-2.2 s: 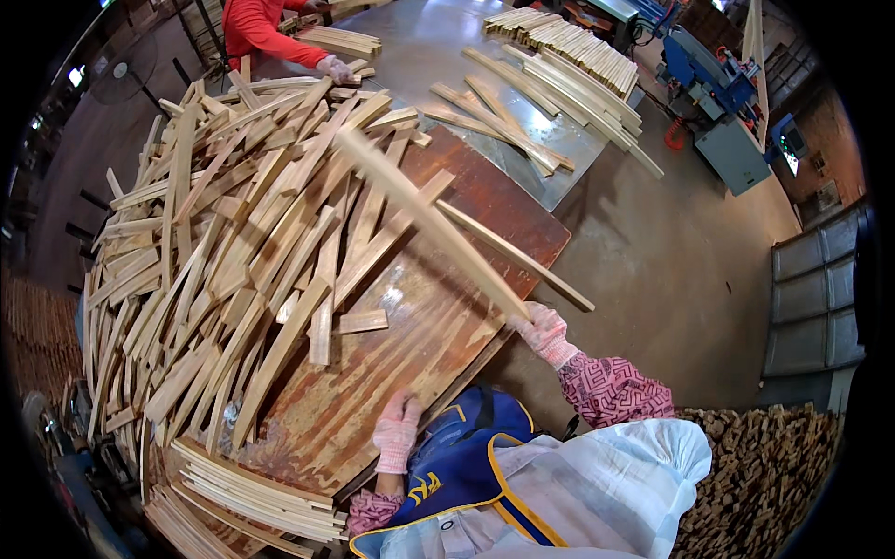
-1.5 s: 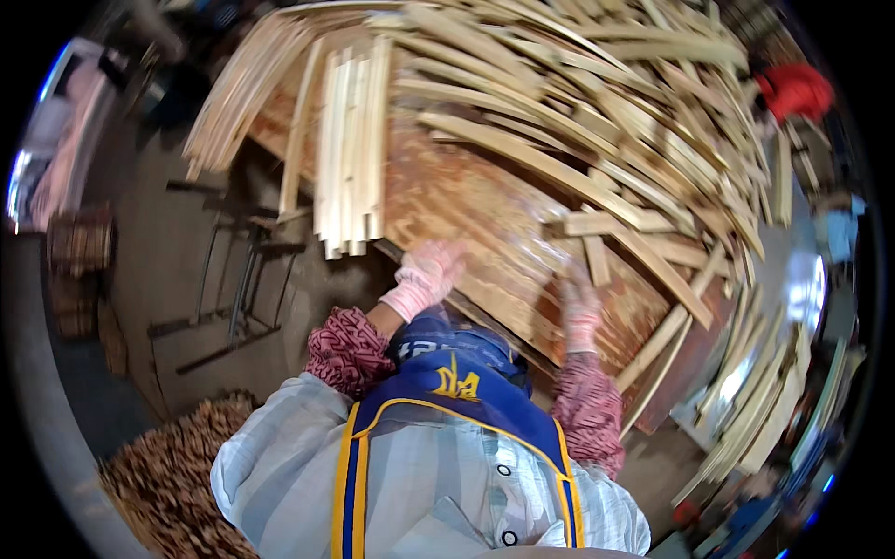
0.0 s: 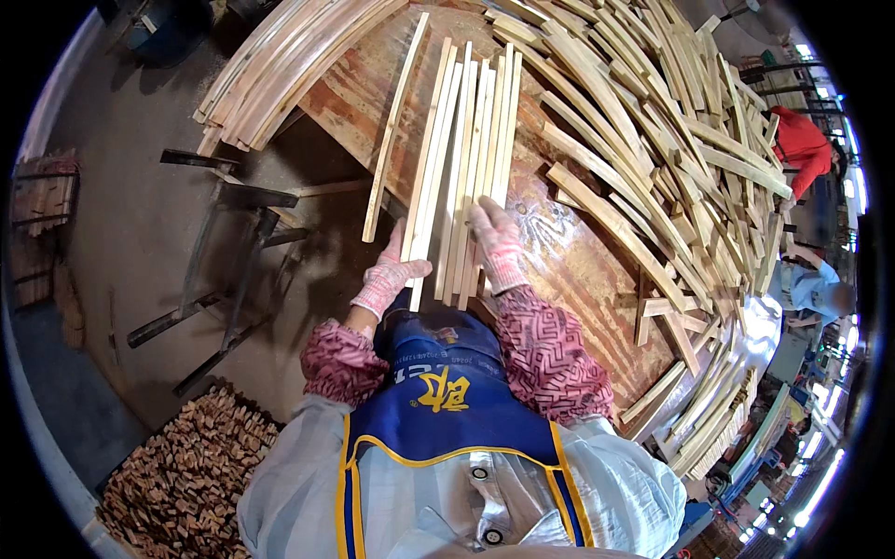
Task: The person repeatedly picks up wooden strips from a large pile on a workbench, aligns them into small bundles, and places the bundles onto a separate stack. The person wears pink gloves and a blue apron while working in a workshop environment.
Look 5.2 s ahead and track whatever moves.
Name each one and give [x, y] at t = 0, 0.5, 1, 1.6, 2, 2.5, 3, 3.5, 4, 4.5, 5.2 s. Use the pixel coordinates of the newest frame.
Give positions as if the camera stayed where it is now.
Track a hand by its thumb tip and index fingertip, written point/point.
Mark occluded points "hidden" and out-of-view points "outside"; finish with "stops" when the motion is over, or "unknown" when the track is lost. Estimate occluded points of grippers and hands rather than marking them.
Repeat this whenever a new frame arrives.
bundle of curved wooden strips: [464, 170] [439, 163] [453, 169] [446, 162] [446, 162] [446, 162] [461, 177] [456, 195] [447, 210] [447, 210] [442, 202]
pale wooden strip: hidden [479, 169] [485, 172] [545, 182] [675, 358] [666, 412] hidden hidden hidden hidden hidden
knotted wooden strip: hidden hidden hidden hidden hidden hidden hidden [489, 194] [518, 216] [504, 216] [483, 203]
left hand: [432, 267]/[406, 219] [435, 272]/[412, 221] [458, 240]/[447, 219] [480, 310]/[480, 291] [522, 351]/[523, 323] [434, 299]/[434, 290] [436, 271]/[410, 235] [431, 294]/[410, 243] [413, 337]/[405, 316] [475, 365]/[461, 320] [425, 284]/[414, 235]
right hand: [472, 208]/[484, 200] [480, 245]/[471, 231] [482, 251]/[473, 240] [488, 285]/[478, 287] [567, 372]/[570, 374] [620, 367]/[630, 366] [496, 253]/[500, 245] [470, 268]/[477, 254] [509, 252]/[507, 248] [483, 254]/[506, 225] [458, 268]/[475, 234]

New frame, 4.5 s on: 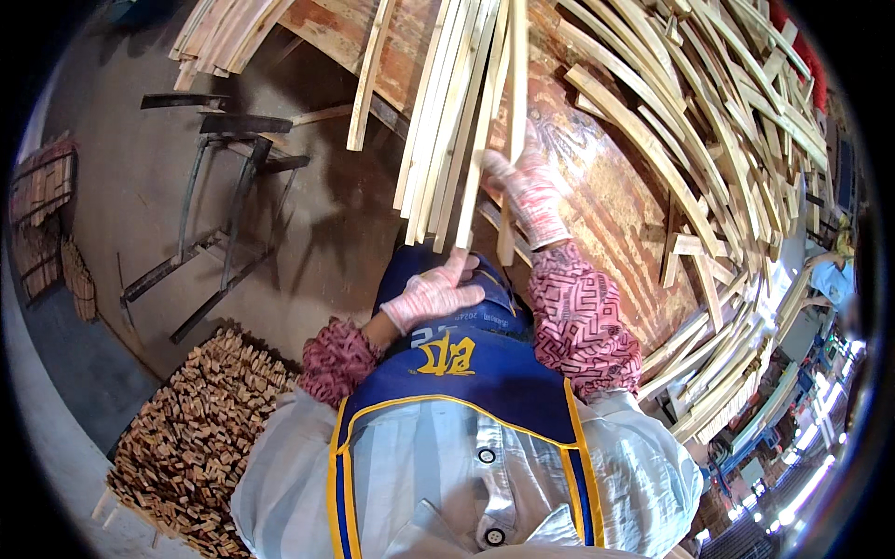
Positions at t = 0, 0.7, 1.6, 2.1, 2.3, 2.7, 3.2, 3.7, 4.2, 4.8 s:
bundle of curved wooden strips: [447, 119] [443, 105] [448, 97] [457, 84] [454, 123] [460, 101] [460, 106] [460, 106] [460, 100] [411, 96]
knotted wooden strip: [516, 119] [489, 101] hidden hidden hidden hidden hidden hidden hidden hidden
bundle of pale wooden strips: hidden hidden [540, 101] [543, 132] [508, 123] [500, 105] [532, 126] [540, 138] [541, 124] [541, 124]
left hand: [481, 293]/[467, 239] [422, 195]/[410, 142] [426, 198]/[408, 144] [472, 128]/[434, 86] [428, 110]/[442, 112] [419, 112]/[419, 103] [437, 180]/[414, 143] [439, 212]/[443, 190] [456, 186]/[432, 144] [419, 174]/[405, 142]
right hand: [491, 161]/[519, 129] [459, 175]/[480, 137] [517, 247]/[552, 190] [518, 257]/[544, 205] [477, 212]/[512, 168] [474, 180]/[491, 154] [515, 211]/[518, 186] [535, 222]/[550, 188] [475, 190]/[491, 173] [465, 217]/[475, 187]

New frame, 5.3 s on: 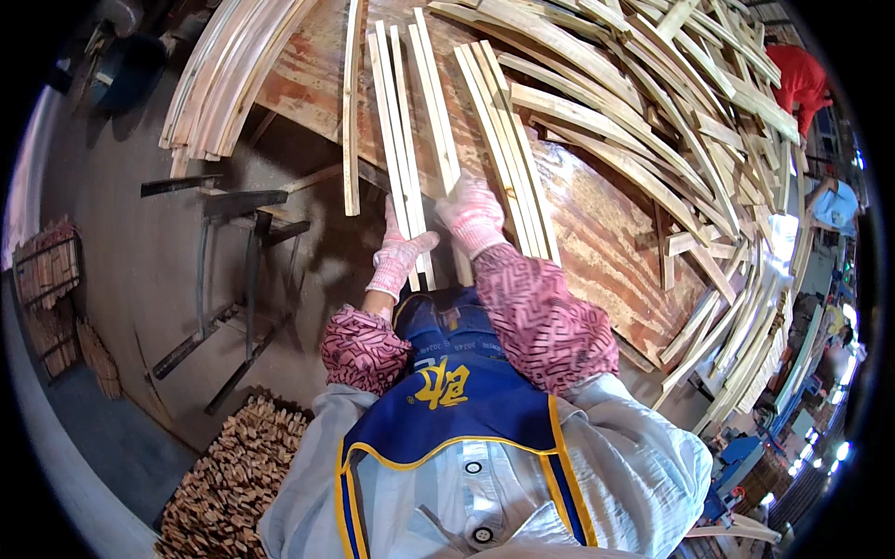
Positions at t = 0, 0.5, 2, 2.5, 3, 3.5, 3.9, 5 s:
bundle of curved wooden strips: [399, 154] [420, 144] [711, 350] [727, 358] [720, 336] [727, 345] [725, 366] [462, 344]
bundle of pale wooden strips: [509, 151] [493, 133] [670, 479] [717, 456] [763, 424] hidden hidden hidden
left hand: [438, 239]/[391, 196] [450, 244]/[409, 197] [674, 384]/[681, 360] [694, 401]/[704, 370] [696, 388]/[701, 367] [706, 395]/[708, 381] [704, 407]/[703, 383] [506, 394]/[472, 374]
right hand: [453, 204]/[475, 183] [498, 227]/[552, 189] [628, 466]/[631, 459] [698, 452]/[697, 445] [757, 410]/[746, 427] [746, 390]/[746, 395] [731, 373]/[736, 367] [575, 341]/[568, 321]

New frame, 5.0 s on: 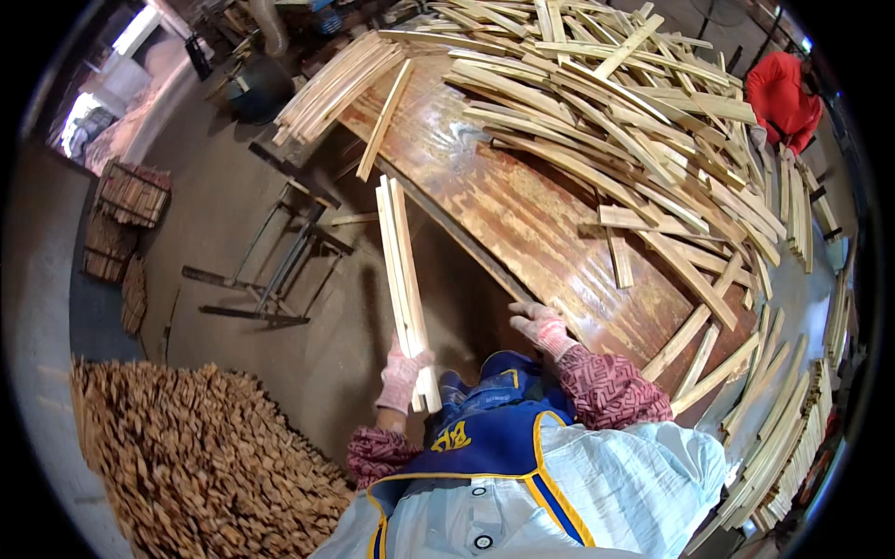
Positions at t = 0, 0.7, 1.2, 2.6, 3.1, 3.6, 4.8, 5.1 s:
bundle of curved wooden strips: [404, 279] [415, 132] [420, 117] [413, 138] stops
curved wooden strip: hidden [534, 131] [528, 139] [392, 118] stops
flat wooden strip: hidden hidden hidden [471, 160] [463, 165] [476, 200] hidden hidden
thin wooden strip: hidden hidden hidden hidden hidden hidden [604, 136] [492, 167]
left hand: [434, 357]/[410, 326] [409, 182]/[398, 170] [419, 175]/[403, 151] [381, 154]/[377, 130] [463, 194]/[467, 193] [484, 239]/[476, 225] [498, 232]/[486, 220] [507, 233]/[495, 216]
right hand: [516, 321]/[516, 307] [519, 204]/[530, 202] [588, 158]/[593, 151] [489, 230]/[518, 203] [480, 227]/[487, 226] [608, 200]/[616, 181] [618, 186]/[623, 165] [507, 213]/[509, 205]

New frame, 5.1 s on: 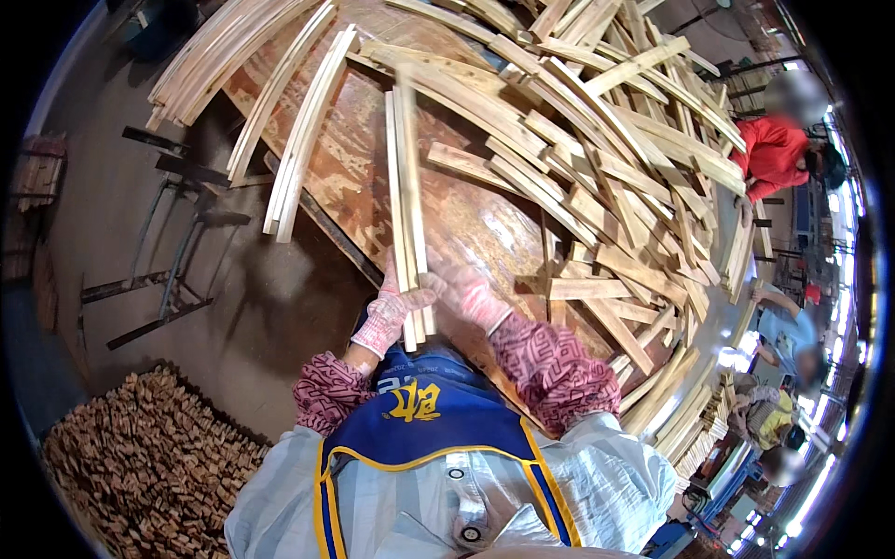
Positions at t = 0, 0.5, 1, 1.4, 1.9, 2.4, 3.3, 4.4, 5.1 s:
bundle of pale wooden strips: [407, 217] [375, 208] [367, 176] [369, 172] [373, 178] [372, 174] [378, 199] stops
curved pinkish wooden strip: [454, 95] [422, 70] [287, 133] stops
pair of wide wooden strips: hidden hidden [444, 86] [447, 55] [632, 44] [447, 192] [534, 200] hidden hidden
pale wooden strip: hidden hidden hidden hidden hidden hidden [635, 341] [617, 368] [615, 360]
tan wooden strip: hidden hidden hidden hidden hidden hidden hidden [590, 278] [579, 298]
left hand: [428, 295]/[411, 256] [392, 312]/[374, 271] [396, 261]/[349, 232] [398, 257]/[354, 226] [399, 251]/[352, 222] [398, 253]/[360, 224] [474, 308]/[476, 284] [579, 306]/[602, 288] [525, 331]/[539, 301]
right hand: [430, 272]/[431, 251] [476, 121]/[476, 116] [409, 158]/[420, 139] [484, 94]/[490, 70] [627, 13]/[637, 3] [450, 144]/[441, 142] [499, 259]/[542, 232] [605, 364]/[606, 346] [595, 353]/[602, 344]

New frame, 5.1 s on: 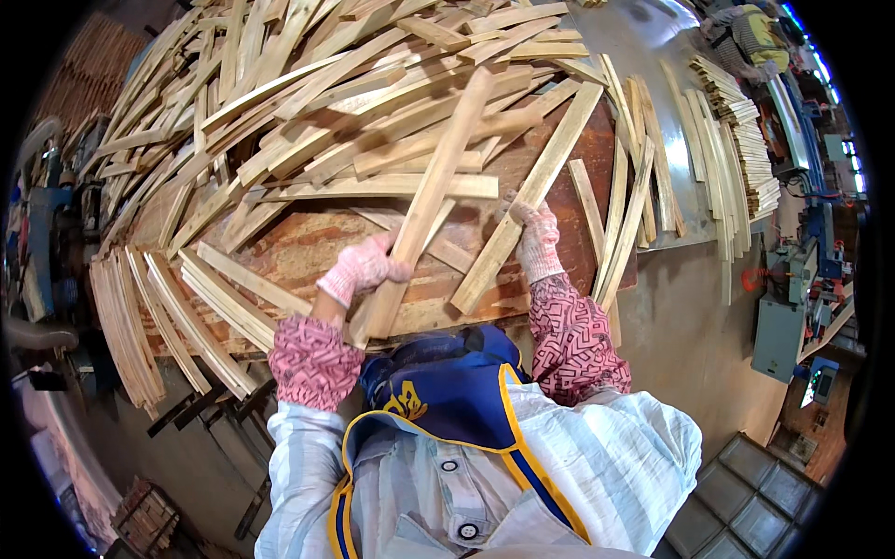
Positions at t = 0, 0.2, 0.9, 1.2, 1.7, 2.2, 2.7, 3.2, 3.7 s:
bundle of pale wooden strips: [235, 305] [235, 305] [235, 305] [235, 305] [257, 319] [258, 317] [258, 317] [264, 321] [264, 313]
pale wooden strip: [529, 196] [506, 199] [388, 91] [245, 257] hidden hidden hidden hidden hidden
tan wooden strip: [431, 196] [418, 240] [372, 382] [231, 375] hidden hidden hidden hidden hidden
flat wooden strip: hidden hidden [340, 209] [340, 209] [340, 209] [315, 209] [315, 285] [285, 314] hidden
thin wooden strip: hidden hidden hidden hidden hidden hidden [337, 208] [295, 299] hidden
left hand: [412, 276]/[411, 236] [410, 334]/[414, 302] [334, 466]/[341, 426] [291, 417]/[263, 403] [289, 338]/[264, 336] [339, 309]/[317, 291] [366, 303]/[362, 297] [345, 327]/[305, 326] [335, 315]/[288, 317]
right hand: [515, 207]/[519, 190] [483, 216]/[487, 201] [454, 176]/[450, 131] [320, 280]/[305, 242] [287, 319]/[279, 288] [389, 257]/[386, 235] [418, 256]/[425, 236] [327, 244]/[333, 228] [300, 186]/[296, 195]

